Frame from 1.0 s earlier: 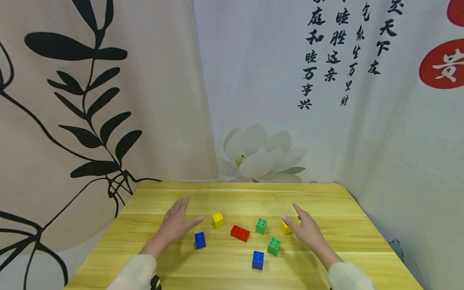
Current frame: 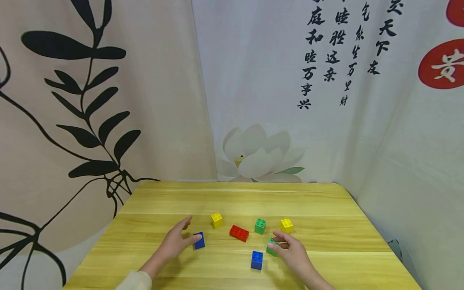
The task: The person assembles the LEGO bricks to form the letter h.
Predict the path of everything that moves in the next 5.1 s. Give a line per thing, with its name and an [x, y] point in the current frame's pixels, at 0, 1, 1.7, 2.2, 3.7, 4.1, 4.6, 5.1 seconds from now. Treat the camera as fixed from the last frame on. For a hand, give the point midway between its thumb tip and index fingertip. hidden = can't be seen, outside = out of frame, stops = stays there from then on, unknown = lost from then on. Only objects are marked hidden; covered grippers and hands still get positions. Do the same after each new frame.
blue square brick: [199, 241] [199, 241] [199, 240] [199, 240] [218, 231] [223, 236] [225, 239] [225, 240]
blue square brick: [257, 260] [257, 259] [255, 261] [247, 257] [227, 248] [226, 250] stops
left hand: [192, 225] [193, 234] [193, 237] [194, 238] [213, 227] [218, 232] [220, 235] [220, 236]
right hand: [265, 238] [256, 255] [252, 256] [242, 253] [223, 246] stops

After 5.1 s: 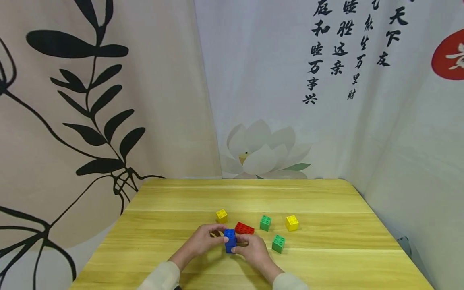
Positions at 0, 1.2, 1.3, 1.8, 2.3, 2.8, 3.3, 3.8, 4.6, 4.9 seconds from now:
left hand: [225, 233] [225, 233] [225, 234] [223, 228] [224, 213] [238, 203] [259, 207] [268, 230] [273, 237] [274, 239]
right hand: [228, 243] [226, 243] [226, 244] [229, 244] [235, 232] [270, 204] [298, 202] [300, 214] [291, 221] [290, 222]

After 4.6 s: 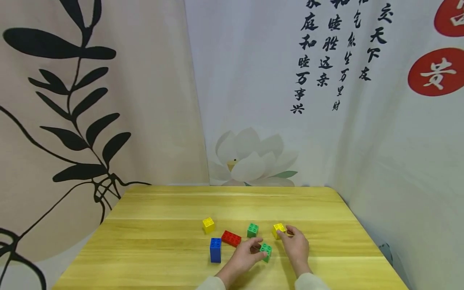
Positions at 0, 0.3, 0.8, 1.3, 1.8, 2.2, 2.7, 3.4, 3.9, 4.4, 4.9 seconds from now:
yellow square brick: [279, 230] [279, 230] [280, 230] [279, 231] [275, 229] [272, 237] [270, 241] [268, 244] stops
right hand: [279, 228] [278, 230] [277, 231] [277, 231] [271, 227] [269, 234] [267, 238] [264, 241] stops

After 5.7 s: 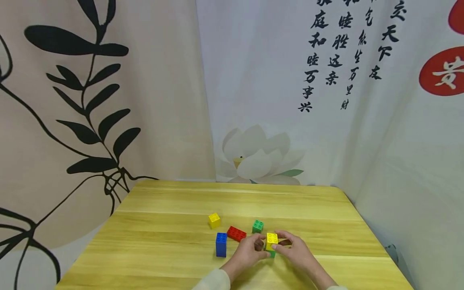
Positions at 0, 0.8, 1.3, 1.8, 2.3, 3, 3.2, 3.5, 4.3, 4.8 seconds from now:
left hand: [264, 246] [264, 229] [246, 208] [230, 202] [216, 206] [212, 220] [214, 224] [216, 229] [217, 234] [217, 235]
right hand: [269, 237] [274, 215] [266, 206] [250, 203] [241, 209] [233, 223] [234, 228] [238, 232] [238, 234] [237, 236]

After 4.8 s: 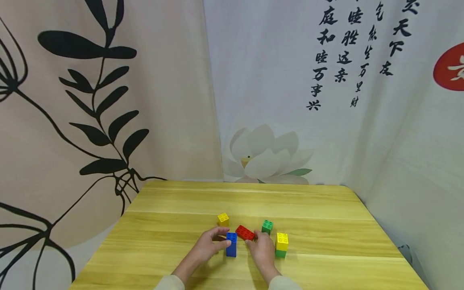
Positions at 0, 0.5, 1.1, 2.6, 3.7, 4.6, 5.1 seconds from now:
blue square brick: [231, 241] [232, 241] [232, 241] [250, 240] [265, 239] [269, 242] [269, 243]
blue square brick: [231, 252] [231, 253] [232, 253] [250, 251] [264, 251] [268, 250] [268, 251]
red rectangular brick: [245, 234] [246, 234] [244, 224] [271, 216] [278, 226] [278, 232] [278, 234]
left hand: [227, 235] [227, 236] [226, 236] [244, 236] [259, 235] [264, 235] [265, 233]
right hand: [246, 236] [245, 237] [243, 227] [270, 216] [277, 225] [276, 231] [276, 233]

